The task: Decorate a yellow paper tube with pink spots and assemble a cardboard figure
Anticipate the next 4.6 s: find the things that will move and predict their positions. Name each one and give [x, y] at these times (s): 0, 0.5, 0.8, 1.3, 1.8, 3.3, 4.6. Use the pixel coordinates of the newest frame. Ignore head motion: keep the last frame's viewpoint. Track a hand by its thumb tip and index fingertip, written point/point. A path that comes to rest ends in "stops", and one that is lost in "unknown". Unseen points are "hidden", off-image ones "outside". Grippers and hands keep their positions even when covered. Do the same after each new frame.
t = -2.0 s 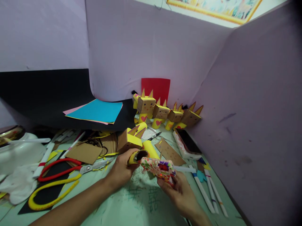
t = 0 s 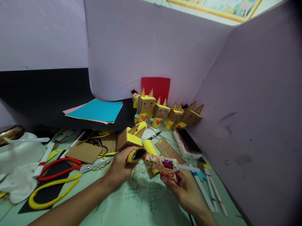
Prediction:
yellow tube with pink heart: [135, 156] [135, 156] [135, 156] [135, 159] [131, 157] [147, 166] [149, 161]
floral hot glue gun: [164, 166] [165, 165] [173, 158] [184, 148] [174, 149] [175, 155] [175, 155]
left hand: [137, 160]/[140, 150] [135, 161]/[139, 150] [138, 162]/[139, 150] [141, 164]/[138, 154] [138, 162]/[135, 153] [131, 154]/[136, 144] [124, 126]/[131, 135]
right hand: [160, 174]/[156, 174] [161, 172]/[157, 169] [168, 166]/[165, 159] [183, 151]/[182, 154] [172, 152]/[178, 160] [135, 174]/[141, 156] [147, 168]/[143, 150]

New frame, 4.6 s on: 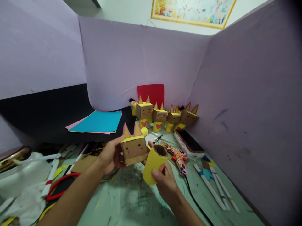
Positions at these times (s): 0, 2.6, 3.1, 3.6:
yellow tube with pink heart: [155, 165] [139, 177] [141, 183] [139, 186]
cardboard box head with pink-edged ears: [134, 149] hidden hidden [142, 162]
right hand: [154, 171]/[147, 155] [130, 185]/[135, 166] [130, 186]/[134, 166] [133, 181]/[142, 152]

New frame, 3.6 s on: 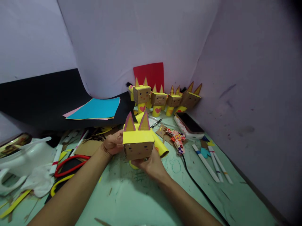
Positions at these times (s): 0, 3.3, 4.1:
yellow tube with pink heart: [135, 164] hidden [137, 148]
cardboard box head with pink-edged ears: [138, 144] hidden [145, 127]
left hand: [125, 139]/[131, 130] [114, 165]/[122, 122] [142, 160]/[140, 147]

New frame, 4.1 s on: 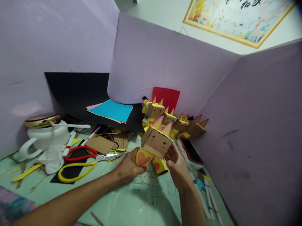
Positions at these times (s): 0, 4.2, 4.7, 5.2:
yellow tube with pink heart: [144, 158] hidden hidden [144, 165]
cardboard box head with pink-edged ears: [157, 141] [146, 149] stops
right hand: [168, 163]/[165, 140] [141, 157]/[152, 139] [140, 159]/[152, 138] [141, 157]/[153, 138]

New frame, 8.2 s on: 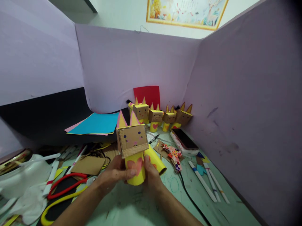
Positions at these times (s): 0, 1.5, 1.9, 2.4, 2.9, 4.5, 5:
yellow tube with pink heart: [135, 168] [143, 166] [141, 171] [141, 171] [134, 163] [133, 159] [132, 162]
floral hot glue gun: [173, 154] [173, 154] [173, 154] [173, 154] [173, 154] [156, 173] [145, 177]
cardboard box head with pink-edged ears: [133, 139] [155, 145] [150, 150] [150, 149] [138, 141] [137, 138] [139, 139]
left hand: [138, 170]/[143, 154] [145, 173]/[139, 154] [150, 183]/[147, 169] [149, 185]/[150, 169] [144, 172]/[140, 161] [143, 168]/[139, 159] [145, 168]/[142, 158]
right hand: [146, 153]/[128, 158] [158, 147]/[161, 141] [152, 155]/[156, 139] [151, 155]/[153, 136] [190, 145]/[190, 146] [153, 184]/[153, 173] [151, 182]/[148, 166]

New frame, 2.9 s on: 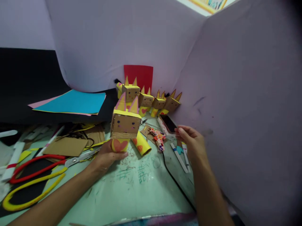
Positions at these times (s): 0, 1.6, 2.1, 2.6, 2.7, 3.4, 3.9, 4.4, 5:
yellow tube with pink heart: [120, 145] [120, 141] [118, 144] [117, 145] [118, 144] [120, 144] [120, 141] [122, 144] [126, 146]
floral hot glue gun: [158, 137] [141, 153] [131, 157] [130, 157] [132, 156] [137, 155] [171, 135] [157, 134] hidden
cardboard box head with pink-edged ears: [126, 123] [125, 120] [127, 121] [127, 122] [127, 122] [127, 122] [123, 120] [125, 122] [133, 125]
left hand: [131, 153]/[126, 143] [129, 149]/[126, 141] [131, 149]/[129, 140] [132, 143]/[130, 141] [133, 144]/[131, 141] [133, 148]/[132, 138] [130, 149]/[127, 137] [131, 152]/[129, 142] [134, 157]/[135, 145]
right hand: [177, 129]/[175, 130] [138, 163]/[139, 153] [137, 162]/[135, 147] [134, 161]/[135, 149] [135, 159]/[136, 149] [141, 157]/[140, 147] [162, 142]/[166, 138] [158, 138]/[162, 142] [134, 120]/[132, 116]

